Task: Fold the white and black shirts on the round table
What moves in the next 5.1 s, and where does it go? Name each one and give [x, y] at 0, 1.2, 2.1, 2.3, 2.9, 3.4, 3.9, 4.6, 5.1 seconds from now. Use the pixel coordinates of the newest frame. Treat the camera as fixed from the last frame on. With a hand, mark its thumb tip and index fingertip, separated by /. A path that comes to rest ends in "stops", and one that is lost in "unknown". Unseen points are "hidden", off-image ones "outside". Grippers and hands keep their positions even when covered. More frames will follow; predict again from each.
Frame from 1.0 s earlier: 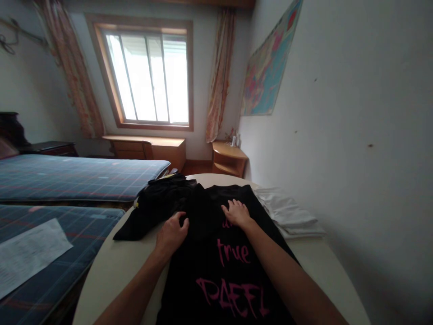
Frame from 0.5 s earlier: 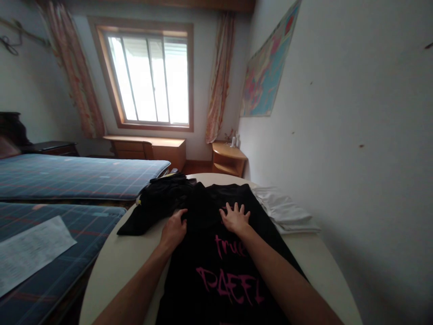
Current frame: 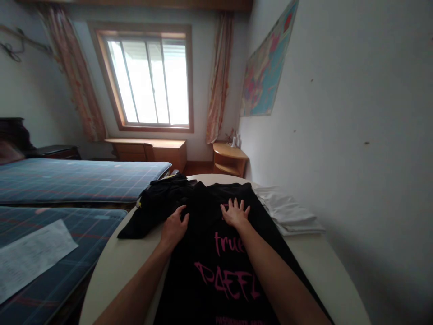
black T-shirt with pink lettering: [227, 247] [238, 248] [241, 247] [243, 249] [239, 248] [232, 233] [233, 237] [235, 245] [238, 243]
left hand: [186, 214]/[185, 206] [215, 244]/[228, 240] [234, 271]/[239, 249] [231, 270]/[239, 249] [218, 248]/[224, 234] [211, 239]/[208, 234] [201, 259]/[212, 241] [213, 254]/[212, 253] [224, 288]/[240, 275]
right hand: [222, 204]/[231, 198] [217, 209]/[213, 198] [227, 213]/[228, 203] [226, 226]/[232, 212] [225, 213]/[229, 204] [223, 197]/[226, 193] [223, 244]/[225, 227] outside [247, 272]/[239, 265]

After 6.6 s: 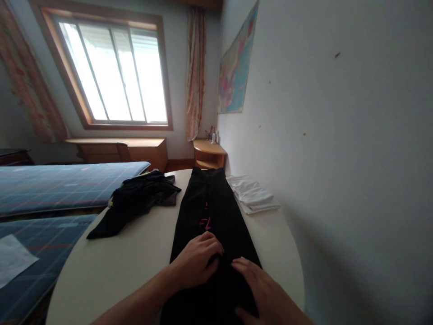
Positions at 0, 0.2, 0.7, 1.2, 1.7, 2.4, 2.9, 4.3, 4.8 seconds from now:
left hand: [216, 261]/[224, 259] [214, 264]/[226, 261] [236, 306]/[246, 298] [206, 266]/[219, 270] [206, 275]/[210, 275] [222, 274]/[224, 278] [191, 229]/[196, 227] [178, 214]/[181, 206] [181, 218]/[184, 209]
right hand: [241, 312]/[229, 267] [262, 317]/[232, 276] outside [231, 245]/[230, 247] [198, 208]/[205, 210] [209, 204]/[205, 199] [207, 224]/[204, 221] unknown

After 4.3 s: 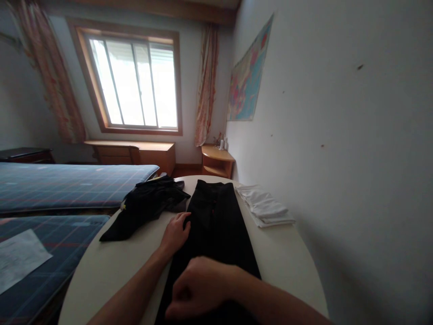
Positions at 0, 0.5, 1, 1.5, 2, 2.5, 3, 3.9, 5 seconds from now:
black T-shirt with pink lettering: [216, 246] [214, 239] [213, 237] [212, 239] [212, 241] [213, 240] [213, 236] [214, 230] [213, 235]
left hand: [188, 222]/[191, 214] [190, 227]/[194, 217] [193, 231]/[199, 219] [190, 231]/[196, 219] [192, 226]/[196, 219] [187, 223]/[190, 216] [197, 217]/[201, 208] [209, 190]/[202, 185] unknown

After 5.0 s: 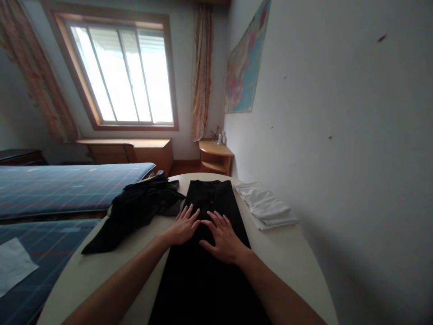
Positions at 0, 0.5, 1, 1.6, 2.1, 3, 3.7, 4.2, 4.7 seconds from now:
black T-shirt with pink lettering: [208, 242] [207, 246] [208, 242] [210, 235] [210, 242] [211, 249] [204, 270] [209, 240] [209, 237]
right hand: [201, 244]/[203, 221] [204, 237]/[206, 218] [206, 227]/[207, 212] [207, 213]/[208, 203] [202, 301]/[201, 259] outside outside [232, 231]/[221, 215] [229, 290]/[219, 278]

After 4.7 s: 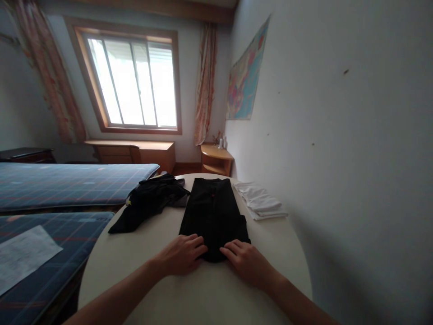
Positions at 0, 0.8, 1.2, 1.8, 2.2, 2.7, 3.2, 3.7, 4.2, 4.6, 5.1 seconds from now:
black T-shirt with pink lettering: [212, 221] [211, 250] [212, 249] [213, 232] [212, 232] [214, 255] [215, 258] [214, 254] [214, 250] stops
left hand: [200, 262]/[206, 254] [193, 250]/[197, 235] [192, 245]/[196, 238] [200, 217]/[203, 209] [195, 275]/[197, 267] [199, 302]/[204, 305] [198, 234]/[199, 226] [197, 209]/[200, 205] [196, 204]/[200, 201] [198, 204]/[199, 197] [207, 219]/[207, 209]
right hand: [228, 260]/[220, 252] [235, 253]/[235, 243] [238, 250]/[235, 244] [220, 226]/[219, 216] [222, 278]/[215, 265] [228, 321]/[224, 324] [234, 240]/[234, 232] [237, 212]/[234, 211] [236, 208]/[232, 204] [230, 209]/[225, 203] [214, 223]/[216, 212]

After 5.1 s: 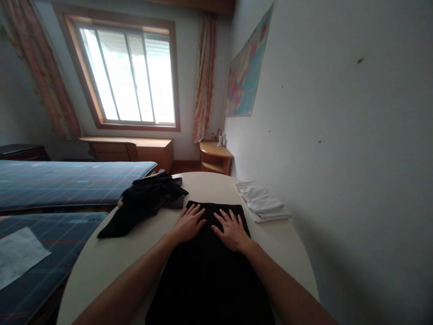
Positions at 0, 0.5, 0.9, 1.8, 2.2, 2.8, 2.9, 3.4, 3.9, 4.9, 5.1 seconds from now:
black T-shirt with pink lettering: [212, 255] [213, 255] [213, 255] [214, 233] [215, 235] [213, 237] [214, 238] [214, 236] [213, 265] stops
left hand: [205, 222]/[205, 210] [187, 224]/[186, 214] [185, 223]/[186, 212] [184, 223]/[185, 207] [180, 255]/[182, 229] [178, 262]/[179, 251] [189, 269]/[196, 247] [195, 280]/[204, 270] [206, 274]/[213, 271] [190, 217]/[192, 207] [189, 218]/[192, 211]
right hand: [212, 226]/[215, 213] [237, 222]/[240, 215] [241, 224]/[243, 225] [240, 222]/[242, 212] [246, 250]/[248, 233] [252, 268]/[249, 262] [237, 271]/[234, 254] [227, 284]/[214, 268] [215, 313]/[213, 300] [233, 220]/[232, 211] [234, 221]/[233, 215]

